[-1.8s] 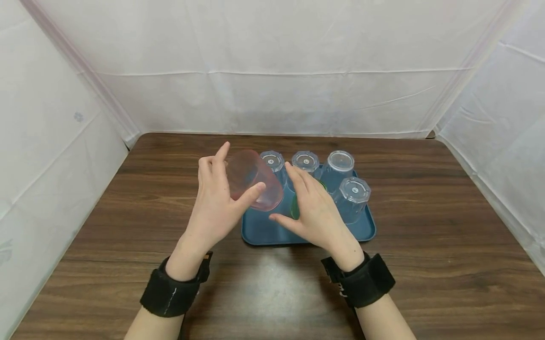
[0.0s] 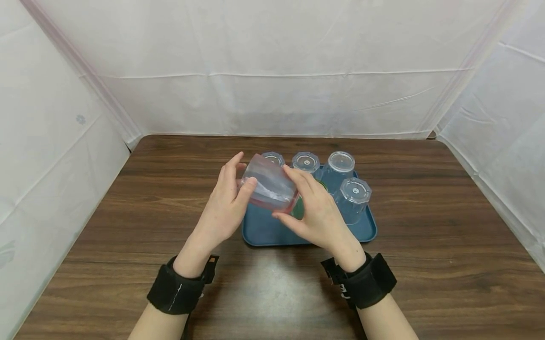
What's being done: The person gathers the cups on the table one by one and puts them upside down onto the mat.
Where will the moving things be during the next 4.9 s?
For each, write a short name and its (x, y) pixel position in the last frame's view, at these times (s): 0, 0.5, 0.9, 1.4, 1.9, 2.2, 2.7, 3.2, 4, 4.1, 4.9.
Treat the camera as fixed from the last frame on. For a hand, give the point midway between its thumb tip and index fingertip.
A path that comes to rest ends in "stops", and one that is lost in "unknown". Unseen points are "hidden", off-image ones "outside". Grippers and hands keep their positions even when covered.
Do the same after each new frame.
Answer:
pink translucent cup: (270, 184) (272, 183) (276, 187) (277, 191) (272, 198) (272, 202) (273, 206) (274, 207) stops
left hand: (242, 164) (240, 166) (243, 170) (245, 176) (239, 198) (240, 211) (240, 211) (238, 212) (235, 211) (235, 211) (237, 230)
right hand: (272, 193) (276, 191) (273, 192) (272, 193) (266, 197) (263, 200) (263, 201) (263, 201) (323, 167) (345, 163) (379, 218)

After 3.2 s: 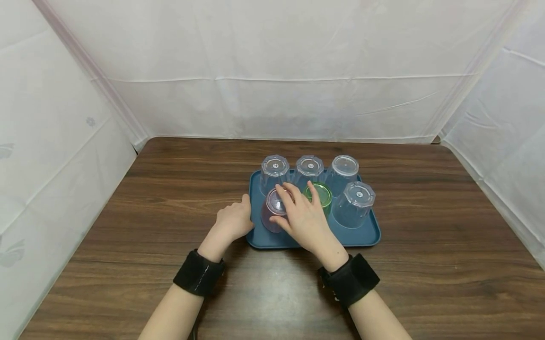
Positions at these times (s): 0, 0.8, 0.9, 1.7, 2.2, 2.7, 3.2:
left hand: (242, 213) (239, 213) (239, 213) (240, 231) (239, 239) stops
right hand: (267, 203) (327, 170) (349, 166) (382, 221) (375, 231) (372, 226) (372, 224)

